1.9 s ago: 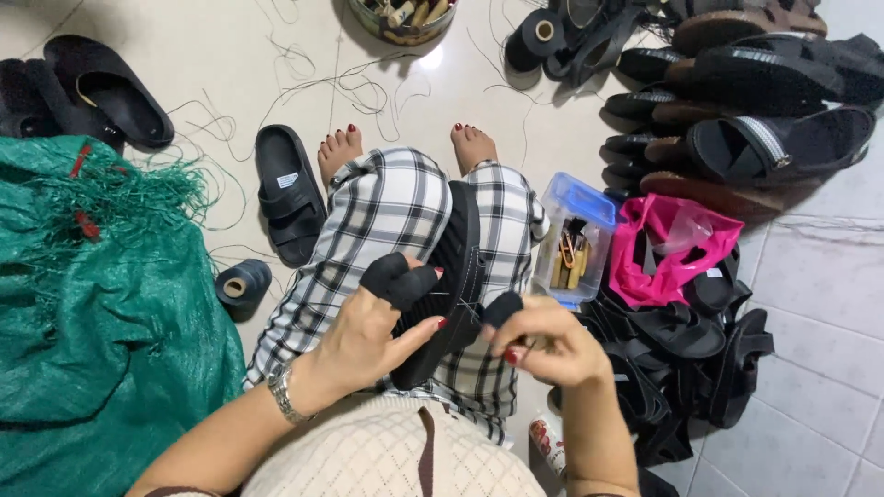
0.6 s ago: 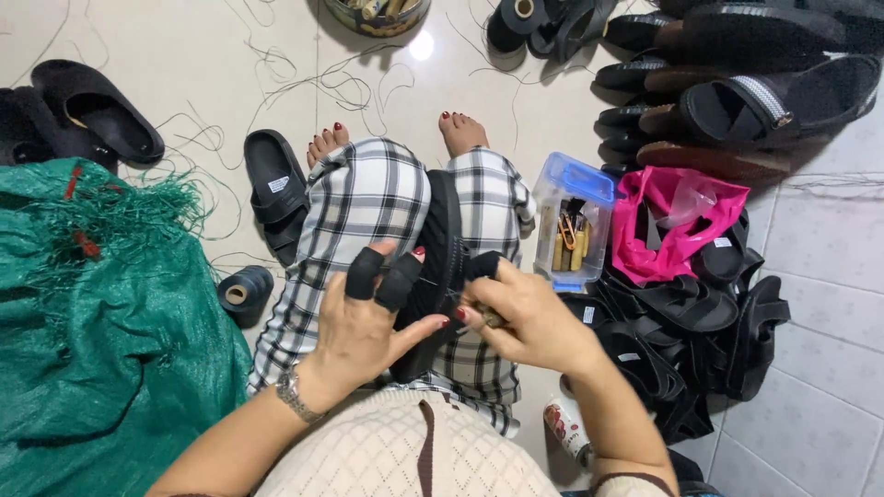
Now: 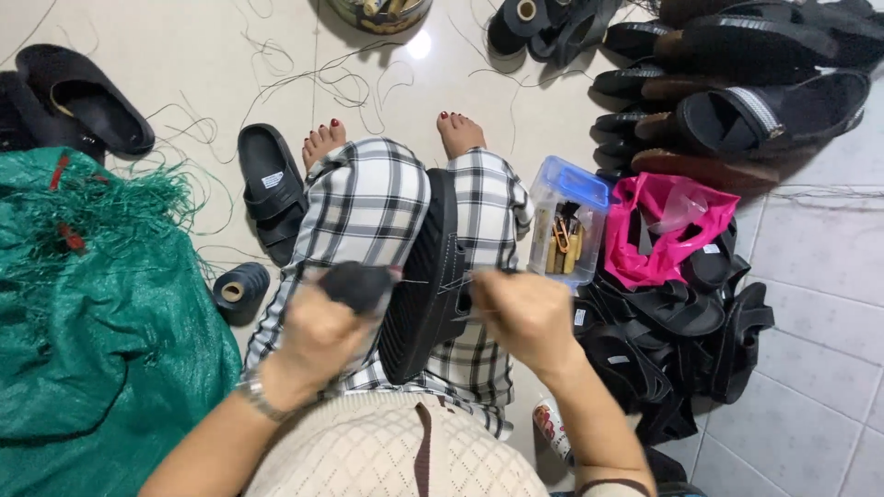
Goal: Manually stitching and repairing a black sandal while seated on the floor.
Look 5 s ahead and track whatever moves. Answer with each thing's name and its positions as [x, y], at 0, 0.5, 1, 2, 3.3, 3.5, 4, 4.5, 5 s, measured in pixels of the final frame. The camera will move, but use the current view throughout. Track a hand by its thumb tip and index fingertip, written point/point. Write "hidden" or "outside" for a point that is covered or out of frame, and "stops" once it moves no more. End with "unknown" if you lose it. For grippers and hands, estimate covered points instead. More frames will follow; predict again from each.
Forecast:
wooden-handled stitching awl: [483, 315] [505, 319] [525, 261] [485, 290] [472, 283] [470, 282] [470, 301] [511, 323] [477, 323]
stitching thread: [442, 286] [458, 295] [470, 269] [422, 266] [418, 278] [423, 292] [435, 288] [446, 292] [437, 287]
left hand: [351, 290]/[349, 290] [395, 348]/[354, 352] [419, 328]/[376, 342] [36, 242]/[20, 230] [431, 314]/[433, 221] [408, 321]/[400, 310] [447, 324]/[397, 330] [434, 322]/[410, 251] [419, 306]/[399, 308]
right hand: [506, 284]/[494, 274] [479, 314]/[482, 306] [500, 244]/[497, 256] [491, 299]/[466, 263] [474, 293]/[456, 269] [473, 289]/[474, 281] [482, 305]/[458, 291] [471, 308]/[465, 298] [497, 325]/[480, 304]

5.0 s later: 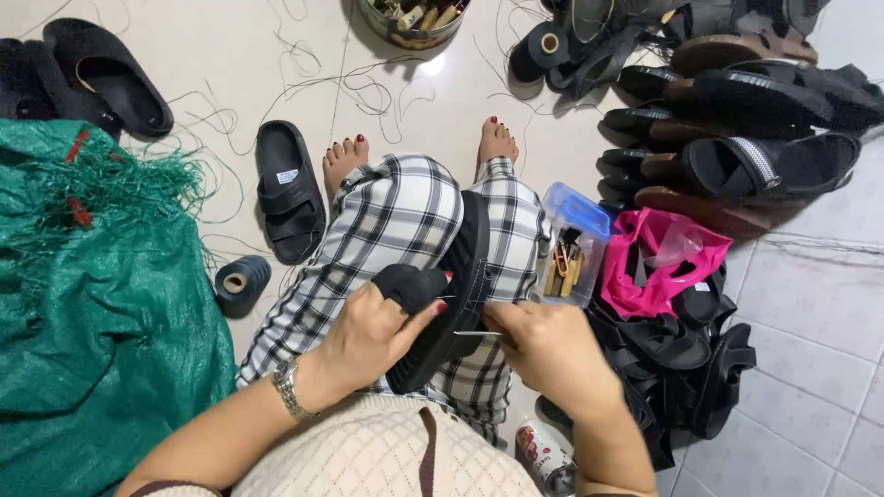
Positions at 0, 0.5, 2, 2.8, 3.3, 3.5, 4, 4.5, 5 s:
wooden-handled stitching awl: [489, 334] [555, 305] [504, 302] [485, 294] [478, 289] [498, 314] [535, 326] [478, 323] [517, 316]
stitching thread: [453, 295] [460, 284] [437, 297] [440, 295] [455, 288] [464, 299] [475, 298] [467, 284] [475, 293]
left hand: [435, 313]/[415, 313] [392, 305]/[413, 267] [436, 326]/[446, 248] [446, 309]/[413, 284] [446, 318]/[438, 304] [465, 330]/[414, 332] [451, 329]/[448, 265] [427, 298]/[430, 288] [442, 332]/[390, 324]
right hand: [508, 338]/[494, 316] [537, 311]/[529, 272] [512, 318]/[480, 284] [493, 306]/[484, 272] [493, 297]/[488, 291] [520, 325]/[485, 296] [497, 337]/[496, 339] [500, 304]/[495, 280] [486, 314]/[488, 271]

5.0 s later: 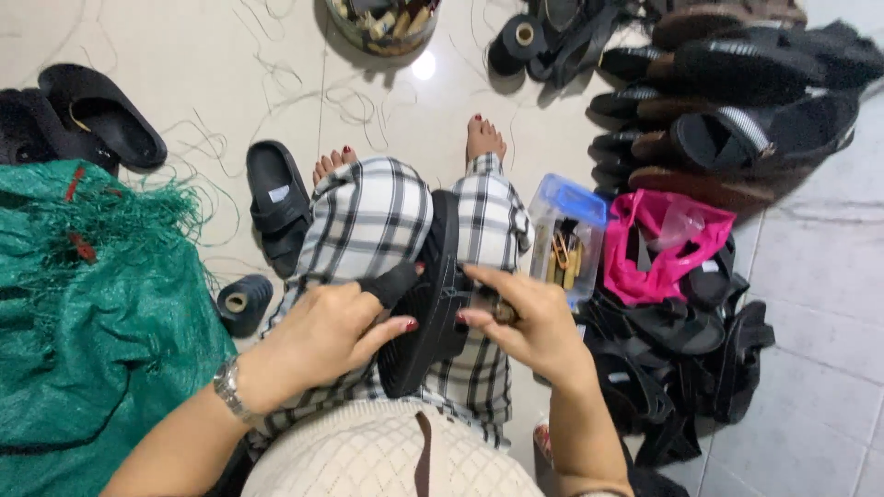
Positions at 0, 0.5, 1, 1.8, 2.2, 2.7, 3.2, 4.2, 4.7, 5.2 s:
wooden-handled stitching awl: [497, 311] [541, 280] [487, 292] [486, 290] [467, 281] [460, 291] [528, 308] [477, 290] [463, 284] [533, 318]
stitching thread: [453, 291] [454, 282] [415, 296] [423, 292] [428, 287] [434, 281] [467, 294] [425, 292] [440, 278] [454, 292]
left hand: [422, 332]/[371, 329] [425, 316]/[377, 328] [206, 231]/[198, 221] [436, 326]/[428, 252] [432, 324]/[445, 243] [416, 306]/[425, 295] [446, 325]/[419, 263] [429, 329]/[429, 260] [414, 302]/[428, 279] [415, 310]/[385, 319]
right hand: [465, 312]/[465, 268] [504, 271]/[496, 280] [508, 309]/[483, 273] [503, 312]/[466, 274] [476, 299]/[453, 269] [474, 303]/[474, 291] [558, 373]/[517, 293] [488, 312]/[466, 271] [479, 297]/[478, 283] [573, 381]/[525, 312]

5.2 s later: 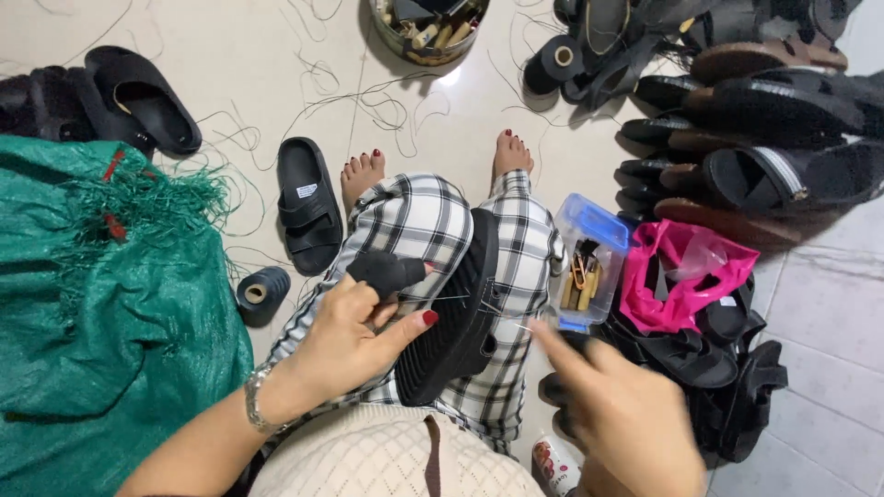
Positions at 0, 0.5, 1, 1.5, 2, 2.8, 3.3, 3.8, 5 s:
black slide sandal: [454, 306] [451, 302] [453, 301] [456, 297] [454, 303] [458, 277] [462, 274] [451, 276] [451, 293]
wooden-handled stitching awl: [547, 335] [547, 329] [513, 332] [534, 318] [583, 289] [490, 246] [493, 250] [468, 260] [507, 314]
stitching thread: [472, 302] [471, 293] [458, 292] [479, 285] [478, 286] hidden hidden hidden [437, 305]
left hand: [434, 318]/[402, 324] [431, 308]/[433, 262] [433, 297]/[424, 302] [444, 315]/[400, 312] [452, 306]/[401, 303] [438, 359]/[419, 329] [440, 350]/[428, 310] [428, 344]/[415, 320] [438, 330]/[463, 245]
right hand: [582, 403]/[540, 329] [505, 339]/[506, 338] [534, 330]/[520, 306] [502, 308]/[508, 266] [560, 276]/[544, 287] [473, 253]/[504, 207] [479, 255]/[496, 197] [456, 263]/[475, 199] [515, 335]/[482, 299]

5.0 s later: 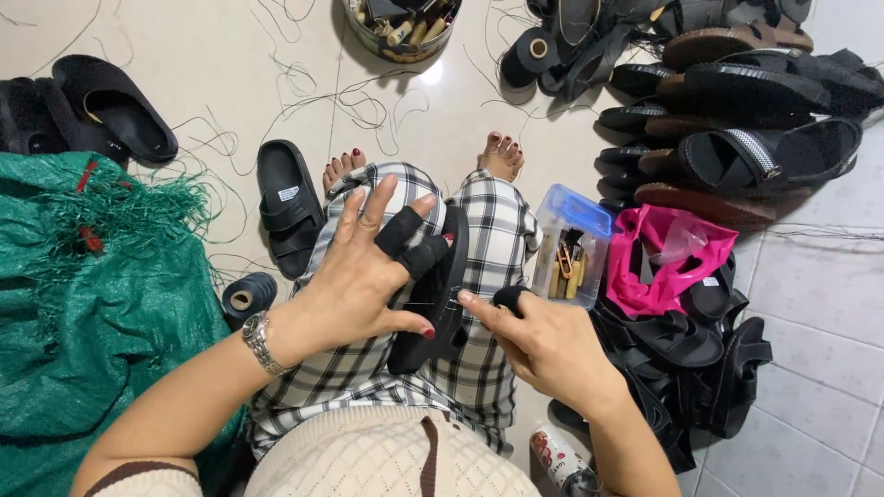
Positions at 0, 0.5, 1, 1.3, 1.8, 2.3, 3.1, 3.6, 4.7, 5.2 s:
wooden-handled stitching awl: [492, 308] [477, 308] [463, 292] [455, 299] [540, 337] [550, 321] [672, 330] [522, 311] [491, 300] [480, 295]
stitching thread: [421, 304] [421, 305] [422, 304] [431, 298] [475, 304] [462, 295] [440, 292] [456, 297] [421, 298] [424, 294]
left hand: [425, 329]/[443, 242] [435, 331]/[450, 250] [406, 318]/[378, 317] [419, 314]/[421, 297] [446, 322]/[438, 277] [442, 322]/[437, 275] [292, 261]/[272, 282] [435, 338]/[438, 322] [426, 330]/[449, 233] [432, 326]/[435, 251]
right hand: [502, 328]/[465, 294] [497, 337]/[463, 294] [485, 315]/[478, 300] [473, 312]/[474, 306] [555, 370]/[527, 324] [505, 343]/[526, 317] [662, 299]/[662, 268] [504, 309]/[496, 323] [502, 316]/[465, 285] [502, 324]/[465, 280]

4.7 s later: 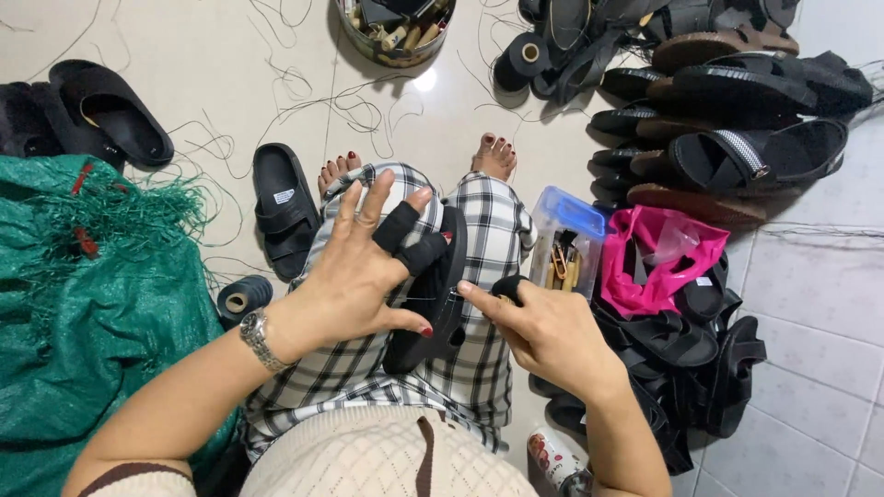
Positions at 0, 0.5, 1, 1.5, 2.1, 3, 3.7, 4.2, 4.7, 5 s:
wooden-handled stitching awl: [489, 300] [479, 295] [467, 293] [465, 293] [506, 322] [705, 303] [533, 269] [552, 261] [496, 300] [488, 295]
stitching thread: [420, 298] [423, 295] [429, 296] [441, 295] [446, 290] [439, 284] [460, 284] [453, 295] [427, 297] [427, 295]
left hand: [425, 330]/[448, 234] [431, 326]/[434, 252] [426, 311]/[389, 301] [438, 326]/[418, 326] [426, 327]/[390, 304] [186, 237]/[148, 182] [444, 321]/[390, 315] [349, 362]/[385, 329] [421, 339]/[437, 229] [435, 328]/[407, 276]
right hand: [500, 316]/[464, 286] [500, 323]/[464, 280] [478, 304]/[478, 283] [481, 305]/[478, 302] [474, 313]/[470, 295] [701, 289]/[718, 253] [520, 259]/[510, 268] [529, 254]/[530, 245] [513, 314]/[472, 285] [524, 314]/[479, 278]

